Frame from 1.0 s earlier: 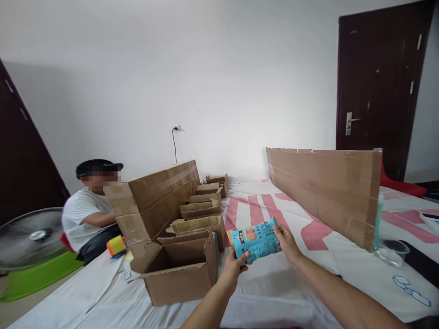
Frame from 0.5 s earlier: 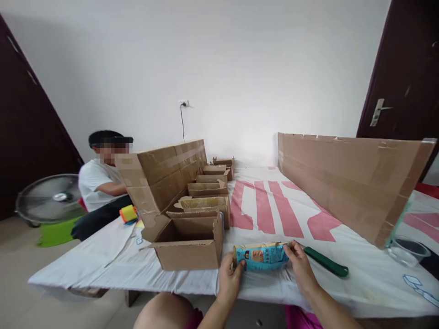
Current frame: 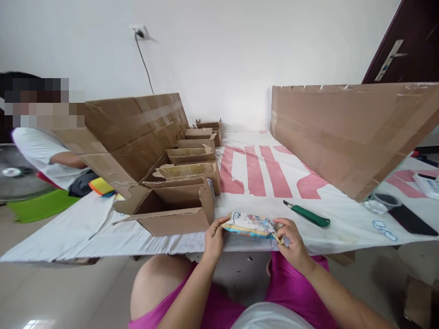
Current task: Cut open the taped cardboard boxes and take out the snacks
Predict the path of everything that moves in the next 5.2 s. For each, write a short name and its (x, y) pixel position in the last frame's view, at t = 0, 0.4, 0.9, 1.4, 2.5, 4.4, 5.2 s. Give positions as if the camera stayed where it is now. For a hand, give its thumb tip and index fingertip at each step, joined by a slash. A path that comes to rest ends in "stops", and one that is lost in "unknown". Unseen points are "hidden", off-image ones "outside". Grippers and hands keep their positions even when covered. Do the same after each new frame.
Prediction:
blue and white snack bag: (251, 227) (251, 230) (249, 229) (255, 233) (254, 226) (218, 233) (230, 231)
left hand: (225, 221)/(227, 221) (234, 229)/(229, 217) (232, 224)/(226, 214) (240, 234)/(236, 219) (244, 237)/(237, 218) (200, 234)/(189, 226) (154, 217)/(149, 209)
right hand: (278, 237)/(278, 239) (282, 245)/(279, 251) (263, 220)/(268, 212) (271, 223)/(274, 212) (264, 232)/(266, 218) (258, 245)/(252, 240) unknown

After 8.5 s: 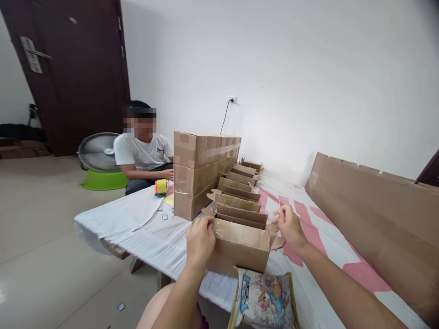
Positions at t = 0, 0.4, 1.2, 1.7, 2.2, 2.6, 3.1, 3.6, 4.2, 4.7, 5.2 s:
open empty cardboard box: (239, 244) (239, 246) (245, 255) stops
left hand: (210, 225)/(215, 221) (207, 220)/(213, 222) (221, 246)/(227, 223) (222, 245)/(230, 233) stops
right hand: (279, 212)/(278, 214) (289, 214)/(285, 214) (269, 245)/(259, 241) (264, 240)/(261, 243) (264, 244)/(260, 247) (259, 226)/(256, 230) (252, 233)/(249, 229) (254, 227)/(250, 230) stops

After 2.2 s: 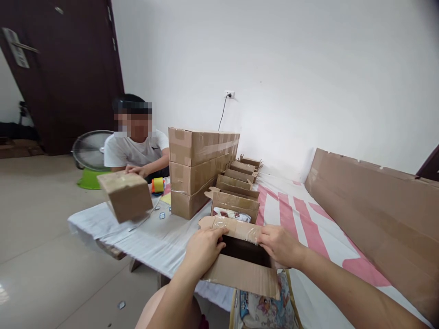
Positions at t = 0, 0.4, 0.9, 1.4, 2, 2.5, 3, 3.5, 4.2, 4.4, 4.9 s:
strip of clear tape: (253, 235) (253, 235) (253, 235) (252, 233) (252, 233) (251, 231) (251, 231) (252, 233) (264, 256) (292, 236) hidden
left hand: (221, 244)/(228, 232) (222, 243)/(228, 232) (222, 242)/(227, 231) (222, 242)/(227, 231) (222, 241)/(227, 231) (223, 241)/(227, 230) (223, 241)/(227, 231) (222, 242)/(226, 230) (224, 240)/(225, 227) (221, 229)/(222, 224) (259, 301)/(262, 274)
right hand: (264, 242)/(259, 245) (258, 224)/(255, 228) (251, 231)/(247, 228) (253, 226)/(249, 228) (251, 225)/(249, 225) (251, 223)/(250, 223) (250, 226)/(249, 226) (251, 230)/(249, 227) (279, 255)/(281, 259) (304, 240)/(307, 248) (290, 271)/(290, 267)

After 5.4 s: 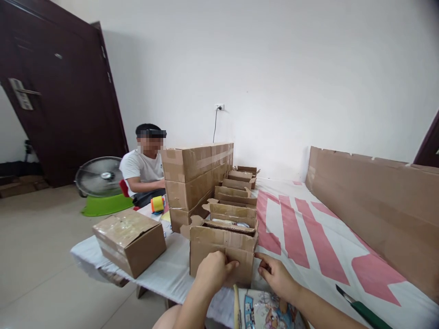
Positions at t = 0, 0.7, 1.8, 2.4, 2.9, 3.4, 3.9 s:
blue and white snack bag: (269, 312) (269, 312) (270, 310) (269, 316) (289, 241) (260, 239) (233, 237)
open empty cardboard box: (222, 253) (222, 244) (236, 215) (240, 214) stops
left hand: (233, 263)/(227, 272) (224, 258)/(222, 264) (244, 232)/(240, 229) (248, 328)/(241, 317) (268, 235)/(265, 235) unknown
right hand: (260, 269)/(252, 256) (260, 274)/(254, 274) (298, 296)/(301, 306) (291, 298)/(289, 307) (311, 246)/(306, 247) (291, 293)/(286, 291) (290, 296)/(286, 296)

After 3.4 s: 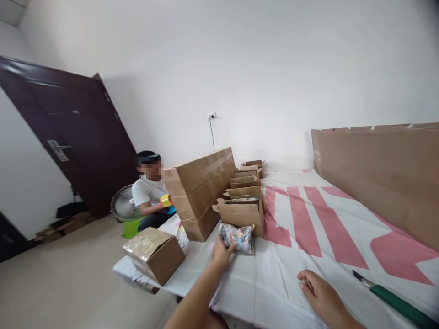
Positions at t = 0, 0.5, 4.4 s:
blue and white snack bag: (260, 234) (236, 236) (236, 236)

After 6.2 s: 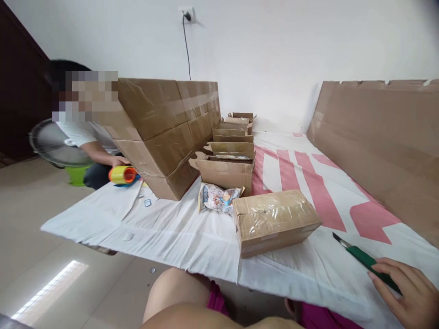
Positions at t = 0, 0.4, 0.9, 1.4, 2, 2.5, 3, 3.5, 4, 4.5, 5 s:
taped cardboard box with yellow snack: (276, 221) (276, 221) (292, 230) (291, 234) (292, 232) (290, 230) (289, 231) (284, 233) (282, 234) (290, 233) (291, 234)
green utility knife: (367, 263) (361, 257) (362, 245) (295, 214) (326, 217) (382, 234) (370, 257) (376, 264) (385, 273) (396, 285) (396, 285)
small blue and white tag: hidden hidden hidden hidden hidden hidden hidden hidden hidden (250, 224) (249, 210)
right hand: (375, 277)/(371, 268) (364, 265)/(357, 252) (368, 252)/(354, 236) (312, 216)/(286, 207) (339, 214)/(308, 217) (386, 236)/(362, 225) (363, 252)/(353, 240) (295, 243)/(298, 227) (306, 247)/(312, 249) (314, 279)/(303, 272) (314, 287)/(304, 282)

